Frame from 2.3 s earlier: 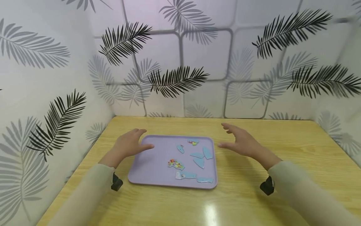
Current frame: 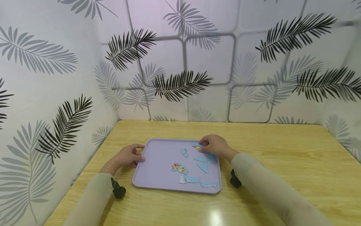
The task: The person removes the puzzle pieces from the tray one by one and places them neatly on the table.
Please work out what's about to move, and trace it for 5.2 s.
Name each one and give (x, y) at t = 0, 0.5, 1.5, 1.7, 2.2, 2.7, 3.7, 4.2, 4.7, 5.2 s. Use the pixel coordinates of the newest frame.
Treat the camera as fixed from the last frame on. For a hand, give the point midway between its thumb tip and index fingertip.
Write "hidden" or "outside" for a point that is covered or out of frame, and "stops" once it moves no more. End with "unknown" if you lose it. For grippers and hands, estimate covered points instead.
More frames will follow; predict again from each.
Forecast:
small blue puzzle piece with yellow and red print: (197, 146) (197, 147) (197, 146) (198, 146) (199, 144) (208, 140) (228, 132) stops
right hand: (199, 145) (199, 145) (197, 145) (198, 144) (200, 142) (207, 139) (226, 132) stops

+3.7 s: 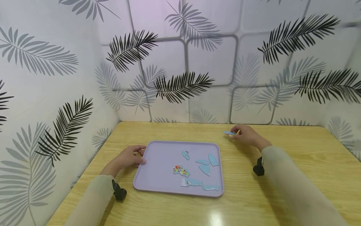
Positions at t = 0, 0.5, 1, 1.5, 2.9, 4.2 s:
right hand: (228, 133) (231, 133) (229, 132) (228, 132) (229, 131) (211, 144)

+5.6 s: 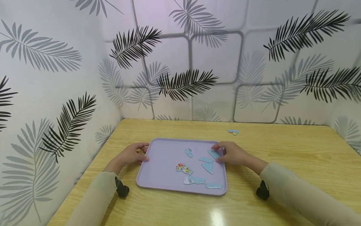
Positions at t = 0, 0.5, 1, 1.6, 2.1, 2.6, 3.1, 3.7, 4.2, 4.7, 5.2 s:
broad light blue puzzle piece: (215, 154) (214, 153) (214, 154) (216, 150) (223, 144) (234, 138) stops
right hand: (212, 151) (212, 152) (213, 152) (215, 148) (221, 143) (230, 137) (235, 135) stops

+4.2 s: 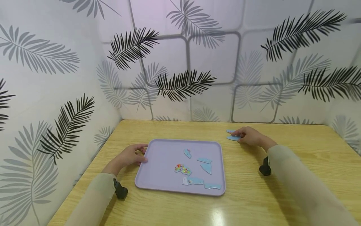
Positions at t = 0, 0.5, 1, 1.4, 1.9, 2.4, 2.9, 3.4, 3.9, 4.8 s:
right hand: (231, 136) (231, 136) (232, 136) (232, 135) (233, 136) (225, 142) (215, 148) (208, 151) (205, 154) (206, 155)

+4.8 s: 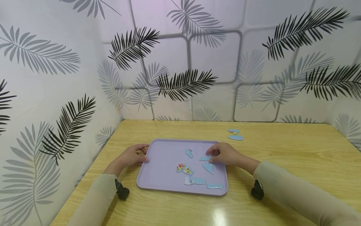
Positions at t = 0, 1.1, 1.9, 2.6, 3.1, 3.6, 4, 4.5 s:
narrow light blue puzzle piece: (206, 159) (207, 159) (216, 151) (232, 145) (235, 145) stops
right hand: (207, 154) (208, 155) (217, 148) (231, 142) stops

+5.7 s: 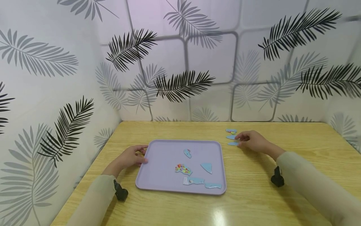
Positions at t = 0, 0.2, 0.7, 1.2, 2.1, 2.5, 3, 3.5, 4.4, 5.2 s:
triangular light blue puzzle piece: (207, 167) (207, 167) (207, 167) (207, 167) (207, 167) (207, 167) (207, 167) (209, 165) (223, 157) (235, 151)
right hand: (233, 139) (232, 139) (225, 143) (218, 152) (208, 163) (207, 164) (208, 165) (209, 163) (222, 154) (232, 149)

